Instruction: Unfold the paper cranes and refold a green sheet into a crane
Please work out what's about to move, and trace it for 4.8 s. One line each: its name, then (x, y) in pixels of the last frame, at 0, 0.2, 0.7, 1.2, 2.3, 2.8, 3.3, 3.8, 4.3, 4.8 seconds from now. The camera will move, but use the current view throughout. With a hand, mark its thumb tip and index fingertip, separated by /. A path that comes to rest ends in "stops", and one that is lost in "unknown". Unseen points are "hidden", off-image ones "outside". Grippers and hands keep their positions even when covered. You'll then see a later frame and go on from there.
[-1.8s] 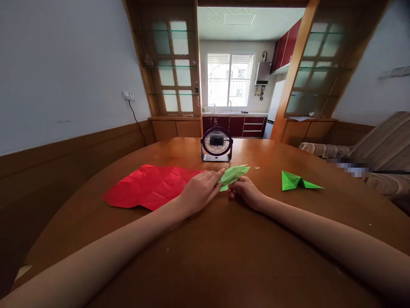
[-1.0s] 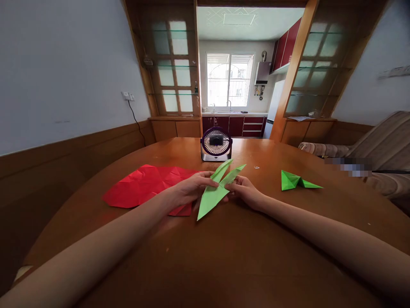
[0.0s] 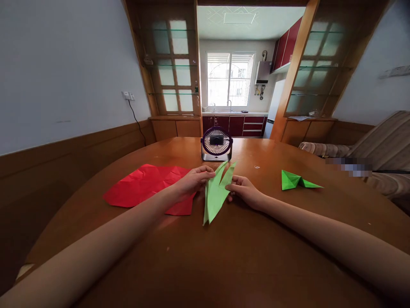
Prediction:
light green origami paper: (217, 190) (219, 192) (220, 190) (218, 187) (224, 196) (224, 190) (227, 191) (231, 197) (226, 188) (228, 196)
left hand: (218, 172)/(213, 175) (219, 181)/(213, 178) (219, 186)/(214, 172) (217, 181)/(212, 169) (222, 191)/(220, 180) (220, 188)/(220, 177) (222, 188)/(223, 177) (227, 193)/(226, 181) (221, 186)/(221, 177) (224, 190)/(218, 176)
right hand: (224, 188)/(222, 185) (226, 186)/(224, 184) (228, 188)/(221, 179) (226, 184)/(221, 182) (230, 188)/(226, 184) (232, 183)/(227, 180) (232, 183)/(225, 181) (233, 187)/(227, 183) (237, 179)/(233, 181) (229, 183)/(229, 180)

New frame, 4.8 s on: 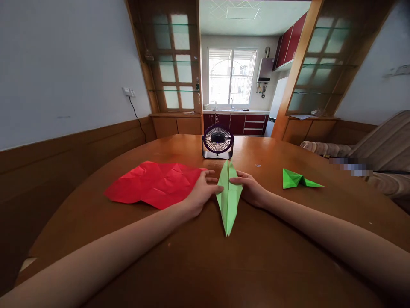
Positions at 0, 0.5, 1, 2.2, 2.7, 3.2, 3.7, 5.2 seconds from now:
light green origami paper: (229, 193) (219, 190) (222, 189) (219, 193) (221, 191) (223, 185) stops
left hand: (225, 187)/(220, 173) (223, 189)/(224, 178) (222, 189)/(223, 171) (223, 180)/(224, 183) (221, 183)/(224, 175) (215, 180)/(220, 176) (219, 182)/(216, 181) (224, 176)/(223, 177)
right hand: (231, 181)/(230, 178) (229, 177)/(226, 176) (227, 181)/(226, 180) (227, 183)/(226, 185) (228, 180)/(230, 176) (230, 188)/(223, 175) (235, 172)/(230, 179) (231, 179)/(230, 184)

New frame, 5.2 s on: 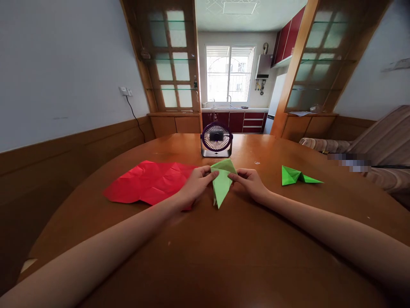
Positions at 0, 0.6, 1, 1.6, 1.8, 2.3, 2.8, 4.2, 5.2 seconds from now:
left hand: (222, 173)/(221, 174) (231, 193)/(227, 184) (231, 203)/(231, 186) (224, 174)/(212, 178) (226, 174)/(212, 179) (220, 171)/(214, 172) (220, 171)/(216, 172) (225, 179)/(218, 161) (217, 173)/(216, 172)
right hand: (229, 176)/(229, 181) (230, 174)/(231, 178) (232, 172)/(235, 169) (225, 185)/(220, 188) (221, 194)/(215, 184) (225, 182)/(223, 183) (226, 179)/(225, 179) (226, 182)/(237, 183) (226, 182)/(231, 161)

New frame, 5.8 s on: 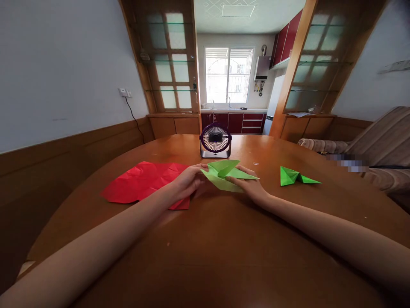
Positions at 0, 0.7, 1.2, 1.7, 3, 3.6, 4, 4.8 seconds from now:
light green origami paper: (225, 176) (219, 190) (191, 158) (158, 179) (155, 186) stops
bright green origami paper: (295, 176) (295, 176) (295, 176) (295, 176) (212, 156) (206, 169) (208, 168) (207, 174)
left hand: (210, 171)/(210, 169) (221, 186)/(222, 178) (180, 149)/(180, 151) (139, 167)/(140, 168) (190, 168)/(190, 166) (198, 162)/(198, 159) (202, 168)/(198, 159) (212, 176)/(202, 154)
right hand: (228, 178)/(228, 173) (234, 171)/(235, 174) (214, 160)/(214, 159) (174, 170)/(177, 159) (218, 161)/(216, 163) (206, 166)/(214, 176) (217, 159)/(216, 176) (213, 167)/(209, 171)

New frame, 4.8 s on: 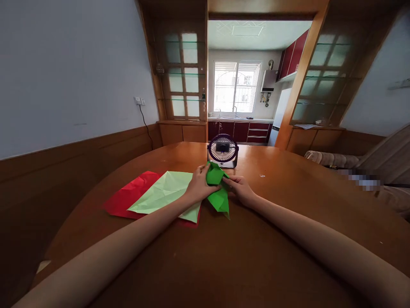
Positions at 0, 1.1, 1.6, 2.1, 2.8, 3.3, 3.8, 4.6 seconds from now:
bright green origami paper: (217, 186) (213, 182) (216, 183) (212, 192) (210, 195) (192, 185) (173, 194) (174, 184)
left hand: (221, 187)/(212, 165) (197, 164)/(196, 158) (206, 171)/(205, 162) (189, 169)/(188, 171) unknown
right hand: (223, 180)/(219, 182) (229, 175)/(226, 179) (230, 175)/(229, 180) (229, 179)/(229, 185) (227, 180)/(227, 185) (218, 177)/(217, 181) (197, 187)/(199, 167) unknown

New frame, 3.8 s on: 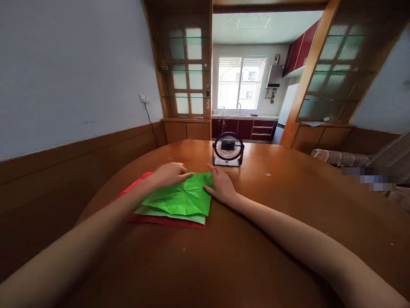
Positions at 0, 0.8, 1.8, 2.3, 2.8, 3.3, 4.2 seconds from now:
bright green origami paper: (182, 194) (182, 183) stops
left hand: (189, 179)/(179, 184) (185, 186)/(177, 174) (171, 155)/(166, 149) (242, 221)/(248, 218) (236, 223)/(240, 221) (199, 182)/(198, 181) (192, 183)/(194, 180)

